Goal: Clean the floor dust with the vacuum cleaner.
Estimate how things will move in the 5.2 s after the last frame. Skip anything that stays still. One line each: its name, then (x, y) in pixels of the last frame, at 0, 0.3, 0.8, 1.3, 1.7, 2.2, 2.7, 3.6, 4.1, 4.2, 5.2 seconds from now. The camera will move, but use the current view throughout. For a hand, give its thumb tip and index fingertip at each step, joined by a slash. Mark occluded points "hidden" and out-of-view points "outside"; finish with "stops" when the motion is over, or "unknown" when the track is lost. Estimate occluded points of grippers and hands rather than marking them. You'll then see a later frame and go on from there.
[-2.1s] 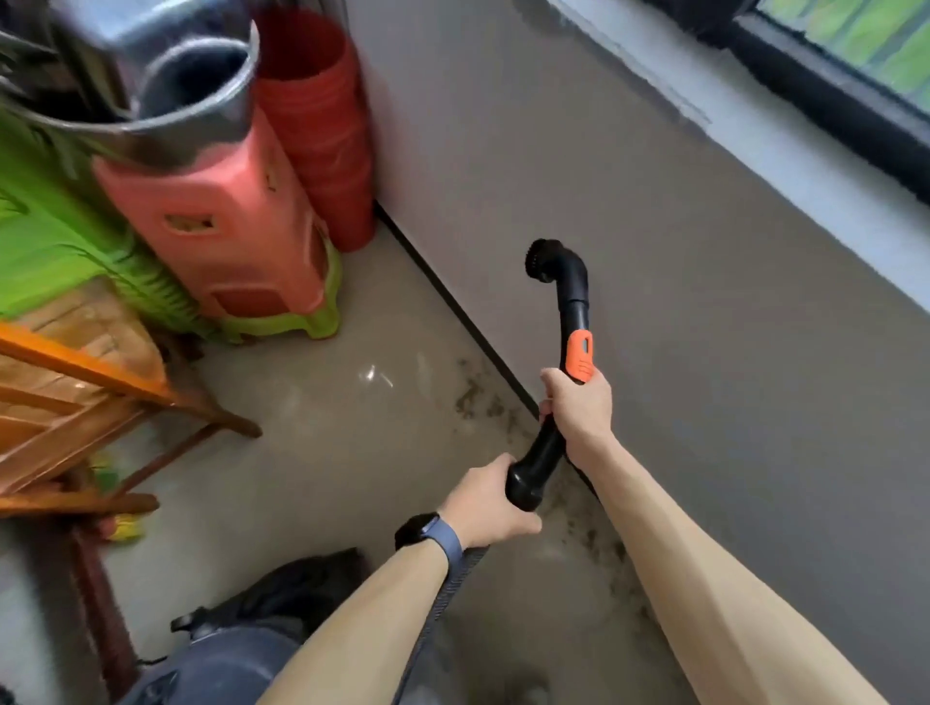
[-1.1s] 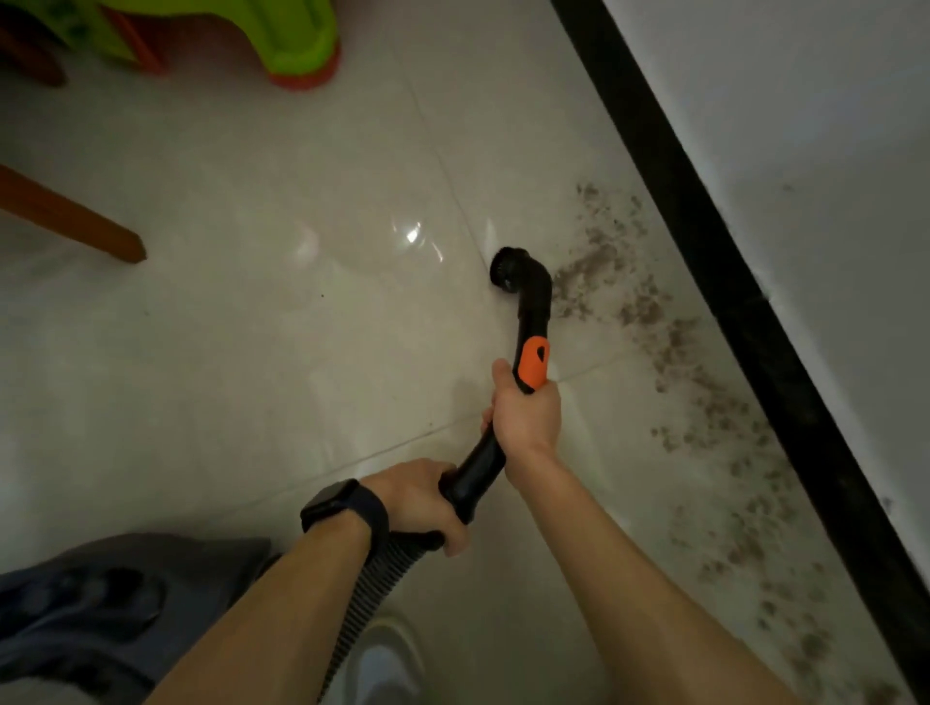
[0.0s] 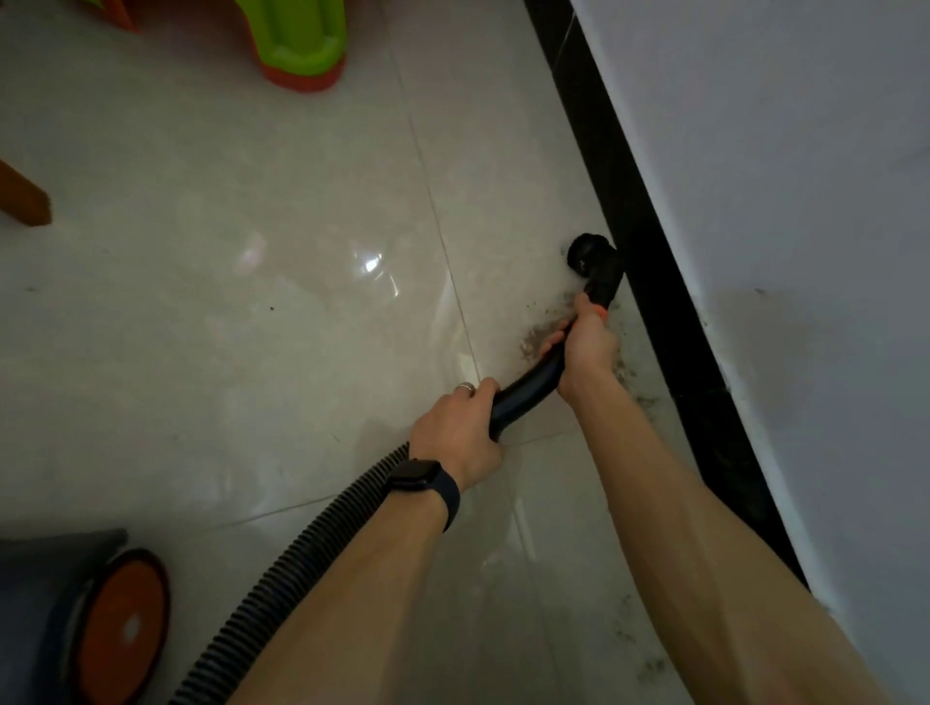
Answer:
black vacuum wand with orange collar, brush nozzle and hose: (586, 323) (581, 301) (395, 369) (270, 415) (422, 443) (534, 510) (548, 548) (530, 534) (554, 493) (557, 492) (582, 424)
left hand: (494, 434)/(493, 399) (502, 425)/(494, 391) (431, 577)/(412, 550) (322, 651)/(314, 627) (405, 691)/(397, 643) outside/(448, 694) (516, 468)/(509, 465) (566, 517)/(540, 493) (585, 476)/(557, 453) (584, 472)/(557, 449) (605, 405)/(572, 384)
right hand: (573, 300)/(566, 321) (565, 279)/(557, 296) (367, 364)/(376, 374) (235, 403)/(259, 413) (392, 424)/(400, 444) (511, 477)/(510, 505) (531, 514)/(525, 534) (465, 609)/(474, 621) (508, 539)/(507, 561) (517, 538)/(520, 547) (551, 466)/(553, 477)

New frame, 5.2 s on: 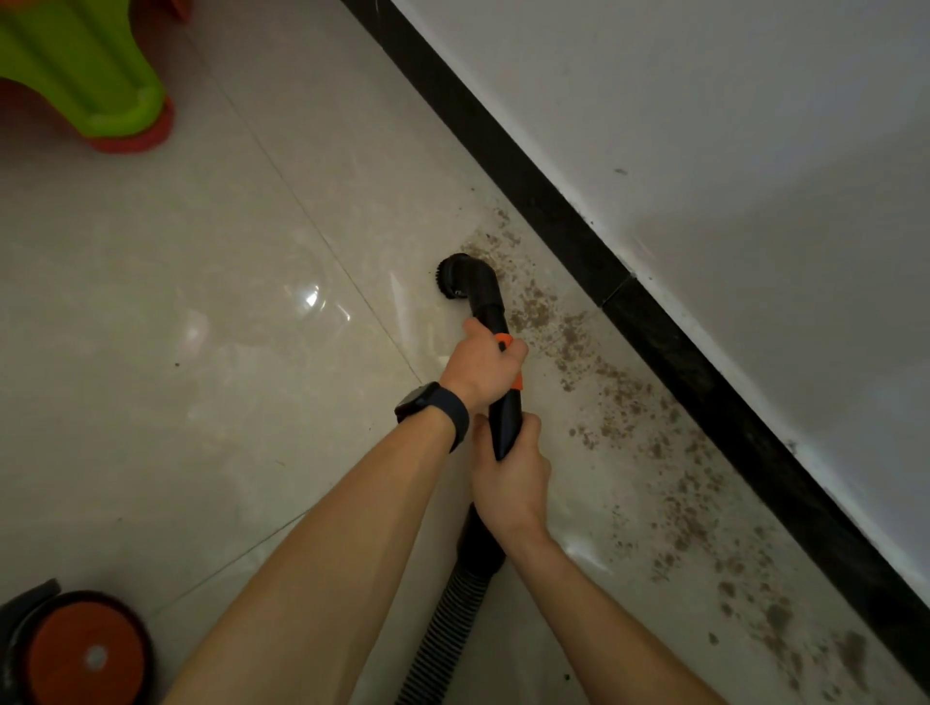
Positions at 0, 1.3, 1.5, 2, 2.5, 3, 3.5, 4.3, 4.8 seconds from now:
black vacuum wand with orange collar, brush nozzle and hose: (504, 363) (500, 322) (504, 296) (507, 246) (499, 272) (473, 348) (462, 458) (497, 454) (510, 418)
left hand: (520, 338)/(489, 331) (519, 295)/(488, 288) (522, 271)/(491, 271) (531, 238)/(508, 243) (516, 266)/(503, 257) (491, 344)/(480, 322) (479, 460)/(473, 425) (524, 457)/(505, 430) (536, 420)/(494, 383)
right hand: (485, 413)/(494, 424) (476, 389)/(482, 387) (479, 357)/(487, 354) (488, 306)/(499, 305) (482, 342)/(507, 331) (456, 423)/(476, 416) (422, 539)/(439, 547) (456, 543)/(468, 543) (469, 508)/(474, 508)

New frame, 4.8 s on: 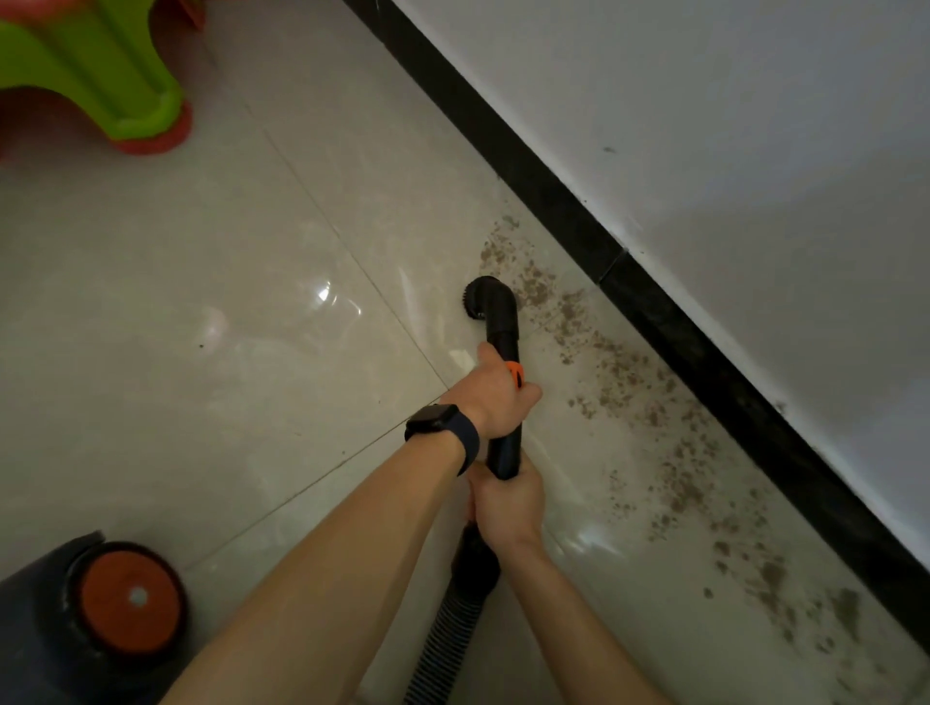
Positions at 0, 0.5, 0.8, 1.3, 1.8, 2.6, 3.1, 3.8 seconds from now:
black vacuum wand with orange collar, brush nozzle and hose: (509, 384) (512, 344) (516, 322) (524, 277) (488, 228) (502, 283) (479, 391) (496, 411)
left hand: (533, 384)/(494, 353) (534, 345)/(493, 317) (540, 322)/(495, 291) (546, 277)/(509, 258) (506, 214)/(501, 216) (523, 279)/(502, 271) (501, 394)/(465, 376) (523, 400)/(499, 410)
right hand: (472, 467)/(477, 467) (478, 430)/(479, 430) (483, 405)/(484, 405) (497, 355)/(497, 355) (476, 295)/(487, 290) (478, 358)/(483, 356) (453, 480)/(464, 476) (474, 497)/(483, 491)

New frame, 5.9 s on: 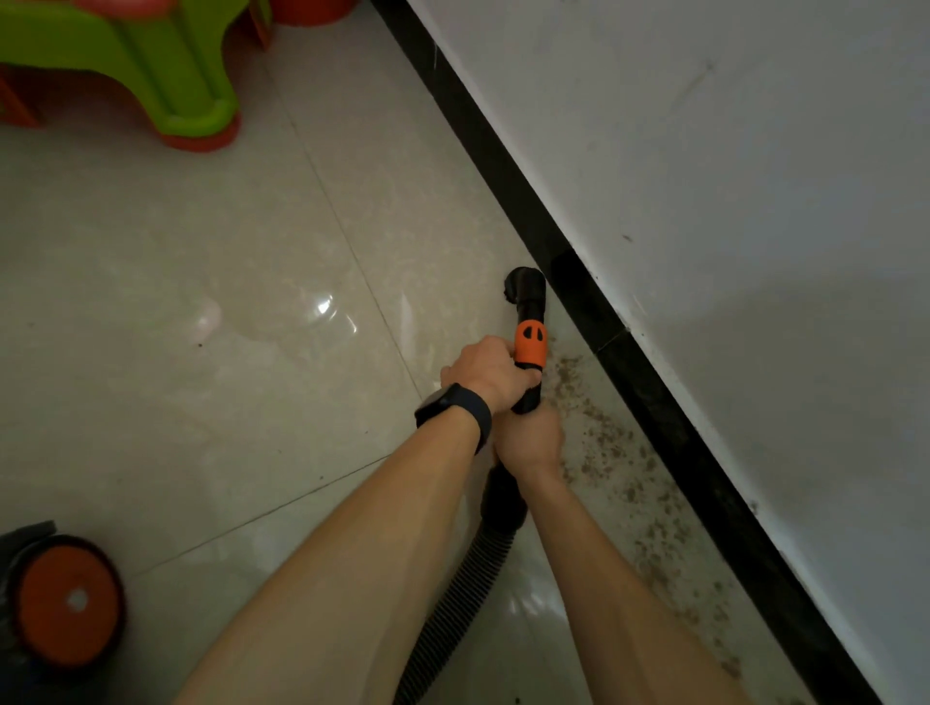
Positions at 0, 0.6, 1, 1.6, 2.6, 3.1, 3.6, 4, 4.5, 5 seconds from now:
black vacuum wand with orange collar, brush nozzle and hose: (530, 346) (481, 437) (474, 454) (506, 375) (511, 361) (469, 482) (509, 465) (524, 441) (540, 387) (507, 418)
left hand: (541, 370)/(521, 360) (482, 472)/(474, 465) (449, 572)/(443, 534) (458, 467)/(461, 435) (448, 449)/(454, 429) (410, 582)/(402, 577) (443, 565)/(441, 556) (464, 535)/(461, 523) (489, 493)/(485, 476) (452, 529)/(448, 511)
right hand: (498, 428)/(500, 427) (462, 532)/(455, 518) (469, 432)/(466, 437) (483, 361)/(484, 375) (474, 357)/(482, 361) (436, 467)/(450, 471) (477, 453)/(486, 456) (492, 431)/(502, 431) (509, 378)/(518, 383) (479, 396)/(493, 401)

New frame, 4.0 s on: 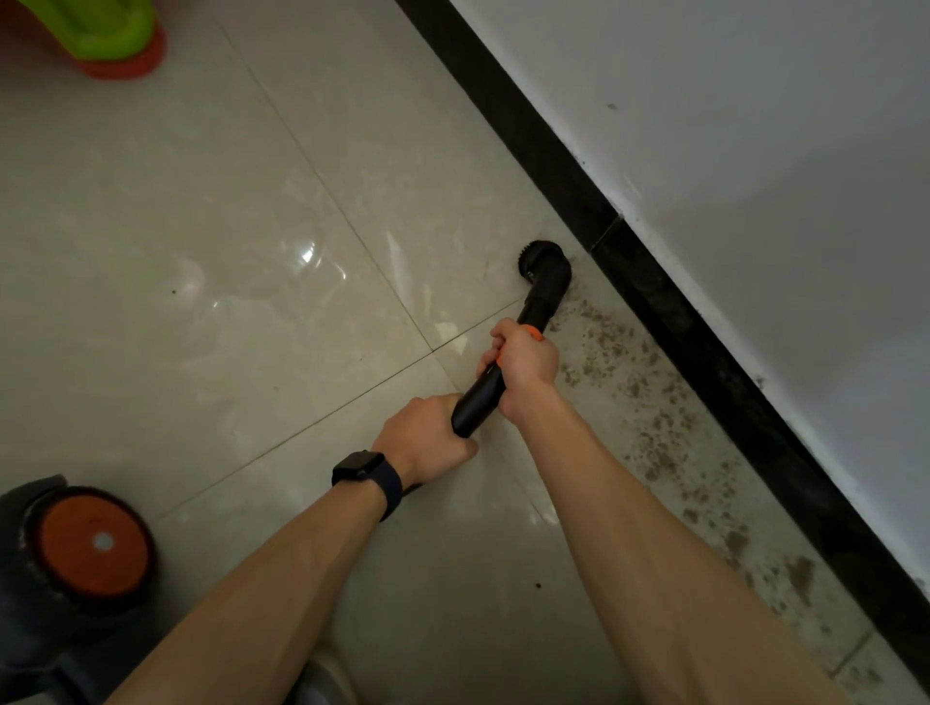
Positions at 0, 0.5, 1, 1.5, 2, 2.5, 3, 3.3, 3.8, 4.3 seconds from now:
black vacuum wand with orange collar, brush nozzle and hose: (522, 345) (533, 288) (502, 324) (481, 415) (501, 409) (520, 380) (531, 350) (531, 322) (505, 266) (535, 309)
left hand: (471, 442)/(468, 432) (491, 400)/(485, 383) (458, 437)/(452, 421) (411, 523)/(405, 511) (430, 513)/(425, 497) (451, 480)/(450, 466) (468, 449)/(466, 434) (474, 424)/(470, 410) (470, 363)/(463, 354) (485, 414)/(477, 407)
right hand: (489, 340)/(498, 338) (500, 285)/(510, 288) (471, 306)/(486, 311) (459, 391)/(477, 401) (476, 385)/(495, 390) (493, 362)/(508, 362) (503, 336)/(514, 335) (503, 311)/(513, 312) (500, 246)/(514, 268) (527, 286)/(543, 312)

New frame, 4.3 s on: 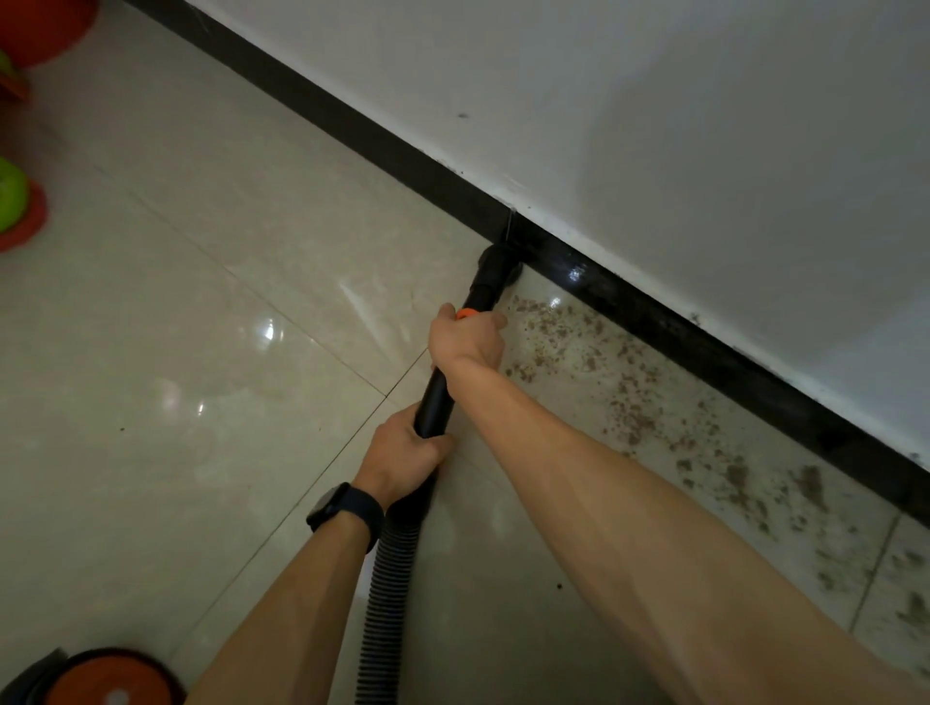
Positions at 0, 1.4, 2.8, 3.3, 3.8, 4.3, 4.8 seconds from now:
black vacuum wand with orange collar, brush nozzle and hose: (464, 326) (459, 482) (499, 376) (431, 318) (460, 422) (482, 525) (551, 573)
left hand: (448, 443)/(440, 438) (410, 613)/(404, 607) (457, 465)/(455, 453) (409, 414)/(404, 407) (426, 538)/(419, 534) (477, 676)/(458, 654) (550, 701)/(534, 685)
right hand: (449, 306)/(476, 324) (432, 470)/(451, 467) (480, 365)/(490, 364) (413, 311)/(416, 311) (428, 397)/(440, 407) (435, 494)/(455, 483) (514, 550)/(521, 539)

